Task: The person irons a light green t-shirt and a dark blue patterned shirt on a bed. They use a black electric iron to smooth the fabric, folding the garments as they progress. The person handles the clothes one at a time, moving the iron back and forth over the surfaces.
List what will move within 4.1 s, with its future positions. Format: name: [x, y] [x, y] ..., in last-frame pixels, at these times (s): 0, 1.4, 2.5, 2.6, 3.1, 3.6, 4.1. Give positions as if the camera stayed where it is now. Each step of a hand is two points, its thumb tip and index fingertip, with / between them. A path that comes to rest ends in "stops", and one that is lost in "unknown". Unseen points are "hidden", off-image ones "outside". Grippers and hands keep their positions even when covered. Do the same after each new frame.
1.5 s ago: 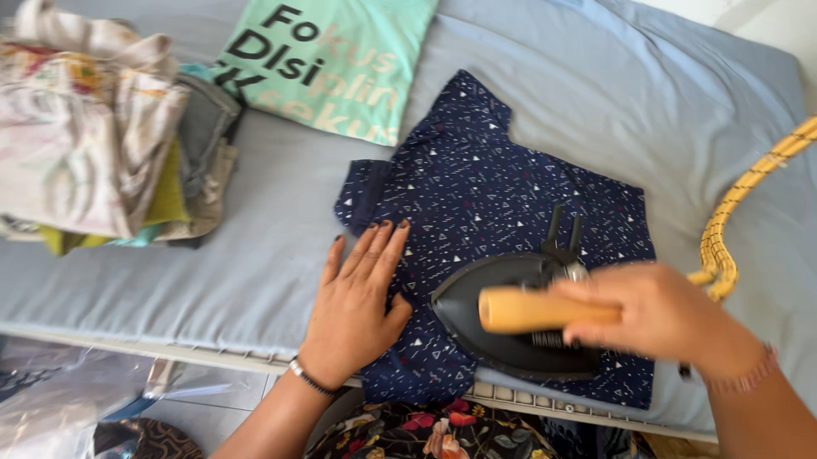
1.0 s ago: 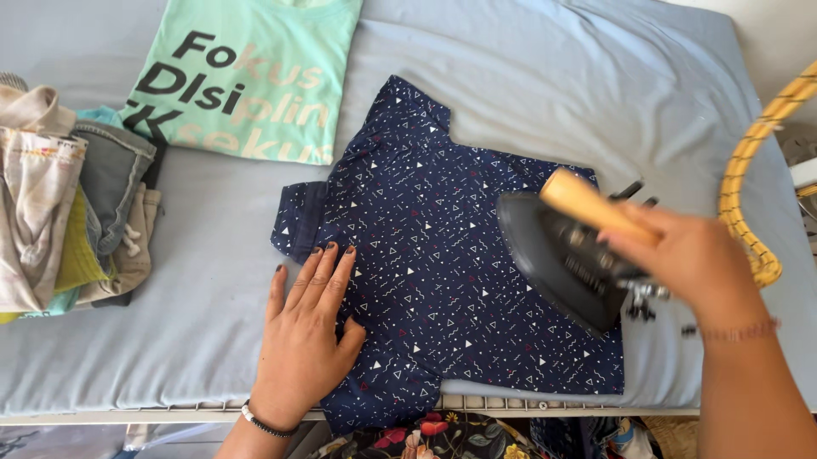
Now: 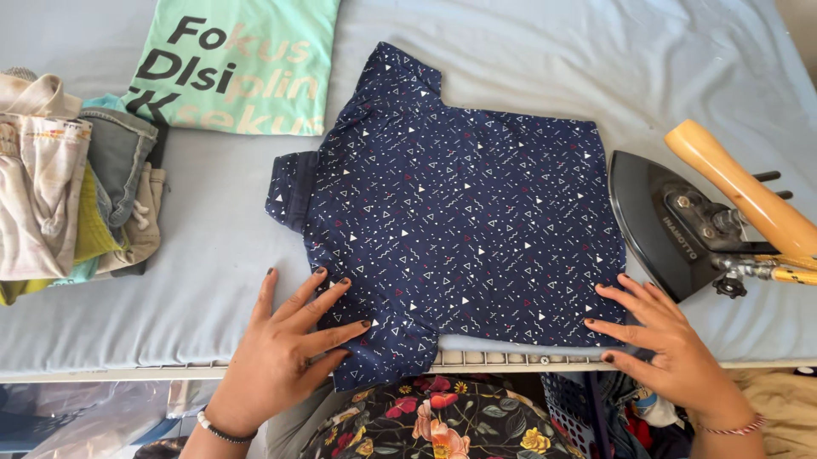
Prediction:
black iron with wooden handle: [689, 219] [689, 219] [689, 219] [689, 219] [723, 222] [656, 246] [581, 264]
dark blue patterned shirt: [449, 223] [460, 176] [452, 178] stops
left hand: [341, 355]/[361, 326] [363, 200]/[345, 135] [401, 254]/[416, 191] [400, 254]/[415, 193] [403, 251]/[416, 189] [408, 257]/[421, 194] [406, 265]/[422, 196]
right hand: [602, 361]/[586, 325] [590, 218]/[602, 190] [595, 246]/[619, 191] [670, 209]/[718, 150] [773, 231]/[807, 199] [706, 248]/[736, 215] [617, 271]/[615, 225]

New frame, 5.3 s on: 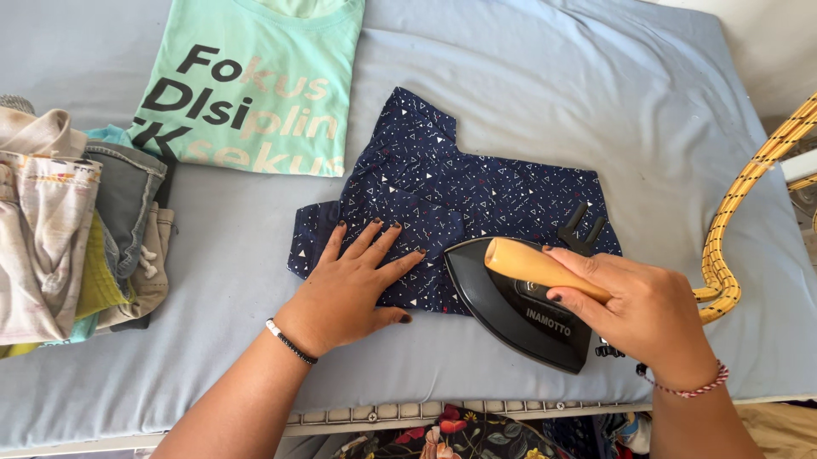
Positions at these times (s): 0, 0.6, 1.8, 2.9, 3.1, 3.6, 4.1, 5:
black iron with wooden handle: [534, 296] [595, 310] [524, 305] [414, 265] [409, 237] [414, 292] [383, 328] [417, 275]
left hand: [406, 322]/[425, 249] [405, 322]/[425, 249] [376, 228]/[362, 189] [355, 217]/[362, 194] [352, 215]/[361, 192] [349, 211]/[357, 183] [348, 208]/[356, 182] [352, 227]/[360, 183]
right hand: [554, 300]/[554, 256] [634, 321]/[637, 274] [573, 317]/[550, 255] [471, 247]/[447, 197] [460, 218]/[435, 170] [486, 291]/[452, 254] [455, 316]/[416, 282] [455, 225]/[442, 172]

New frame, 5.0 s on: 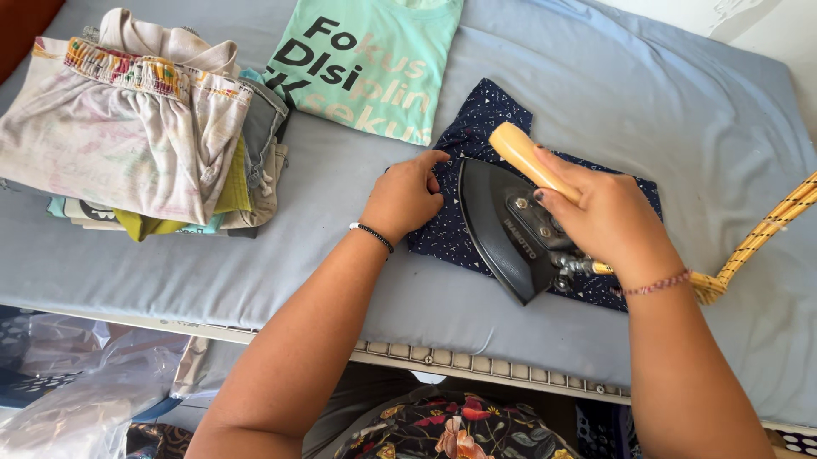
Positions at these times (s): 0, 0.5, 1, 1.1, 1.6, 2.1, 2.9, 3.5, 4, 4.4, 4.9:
black iron with wooden handle: [521, 221] [524, 247] [520, 223] [523, 239] [513, 254] [529, 253] [594, 276] [677, 294] [680, 237] [662, 250] [640, 222]
left hand: [432, 196]/[446, 158] [431, 194]/[446, 158] [429, 197]/[445, 160] [430, 197]/[446, 159] [432, 180]/[441, 159] [430, 205]/[445, 165] [432, 211]/[450, 169] stops
right hand: [540, 198]/[538, 148] [546, 230]/[541, 179] [532, 212]/[526, 156] [539, 236]/[531, 180] [530, 256]/[514, 208] [545, 256]/[535, 202] [605, 281]/[599, 228] [702, 300]/[718, 258] [701, 237]/[715, 195] [690, 247]/[688, 205] [656, 220]/[652, 184]

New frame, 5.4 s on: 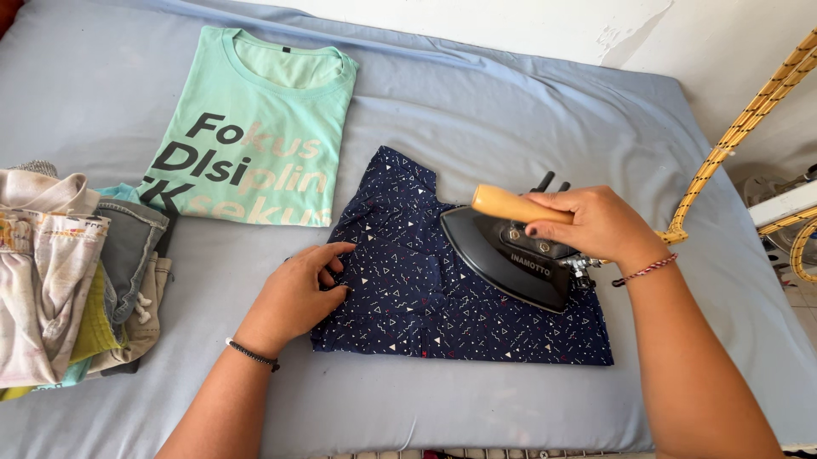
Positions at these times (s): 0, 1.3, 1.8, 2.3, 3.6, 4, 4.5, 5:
black iron with wooden handle: [513, 249] [672, 313] [664, 327] [664, 327] [681, 311] [594, 330] [425, 323] [417, 326]
dark blue patterned shirt: [440, 275] [440, 275] [443, 282] [452, 284] [436, 256] stops
left hand: [340, 293]/[352, 248] [356, 282]/[351, 249] [361, 283]/[352, 265] [347, 283]/[355, 275] [346, 296]/[347, 268] [350, 300]/[355, 255] [340, 294]/[353, 241] [338, 290]/[346, 229]
right hand: [530, 233]/[525, 199] [639, 278]/[640, 249] [430, 296]/[437, 273] [443, 311]/[444, 299] [709, 322]/[737, 323] [646, 330]/[648, 312] [469, 315]/[456, 268] [450, 325]/[425, 262]

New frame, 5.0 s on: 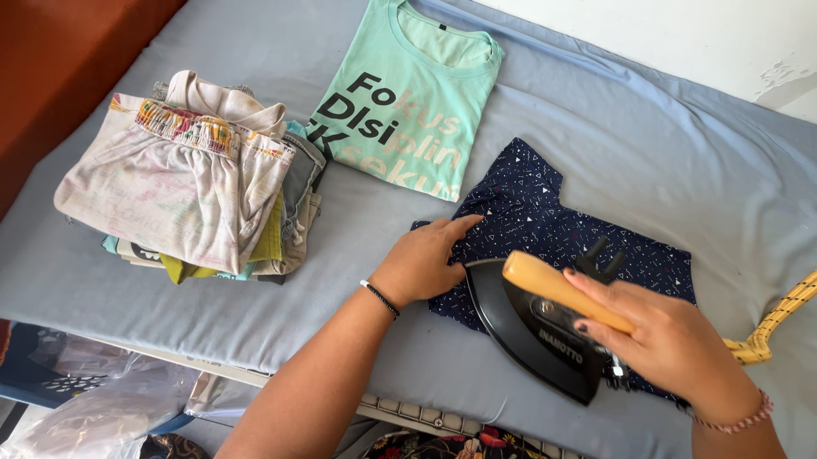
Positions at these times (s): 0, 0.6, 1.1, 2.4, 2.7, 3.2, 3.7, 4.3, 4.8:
black iron with wooden handle: [543, 319] [553, 253] [632, 296] [786, 328] stops
dark blue patterned shirt: [546, 238] [546, 238] [546, 238] [532, 276] [541, 283] [539, 299] [529, 292] [514, 293] [514, 293]
left hand: [457, 267]/[478, 213] [455, 269]/[476, 236] [456, 272]/[474, 243] [494, 161]/[490, 148] [507, 161]/[518, 155] [469, 241]/[487, 245] [468, 199]/[459, 194] [485, 238]/[494, 196] [488, 279]/[489, 228]
right hand: [573, 327]/[564, 262] [574, 242]/[574, 191] [660, 292]/[661, 240] [659, 251]/[656, 243] [686, 281]/[685, 269] [649, 333]/[644, 321] [659, 287]/[662, 283] [644, 267]/[661, 234] [737, 298]/[783, 266]

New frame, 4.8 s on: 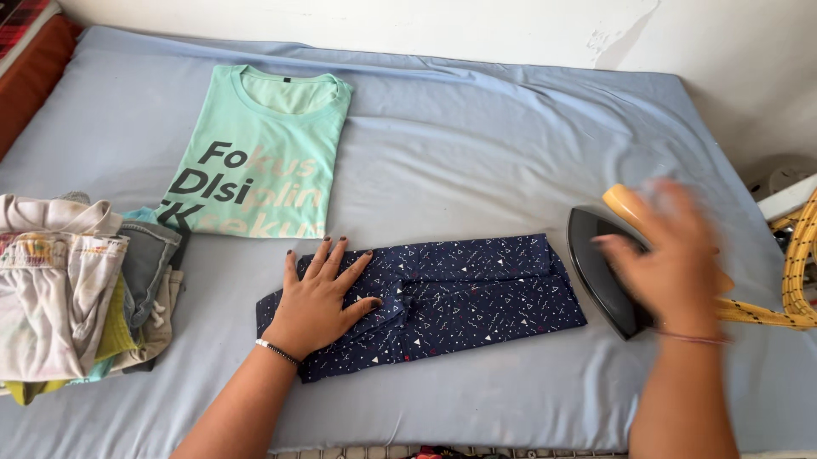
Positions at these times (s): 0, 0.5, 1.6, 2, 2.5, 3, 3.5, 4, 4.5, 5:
black iron with wooden handle: [628, 265] [652, 262] [533, 276] [491, 268] [461, 269] [542, 274] [495, 265] [460, 260] [459, 264] [374, 255]
left hand: [375, 302]/[366, 253] [379, 298]/[368, 250] [378, 299]/[366, 249] [380, 300]/[364, 249] [380, 301]/[360, 249] [381, 301]/[361, 248] [380, 301]/[360, 248] [365, 292]/[345, 243] [317, 252]/[312, 255] [311, 252]/[313, 250]
right hand: [594, 249]/[619, 208] [682, 264]/[712, 225] [569, 274]/[563, 230] [518, 265]/[508, 222] [489, 260]/[474, 221] [576, 268]/[572, 224] [528, 257]/[512, 216] [489, 251]/[471, 212] [494, 251]/[476, 214] [408, 240]/[383, 208]

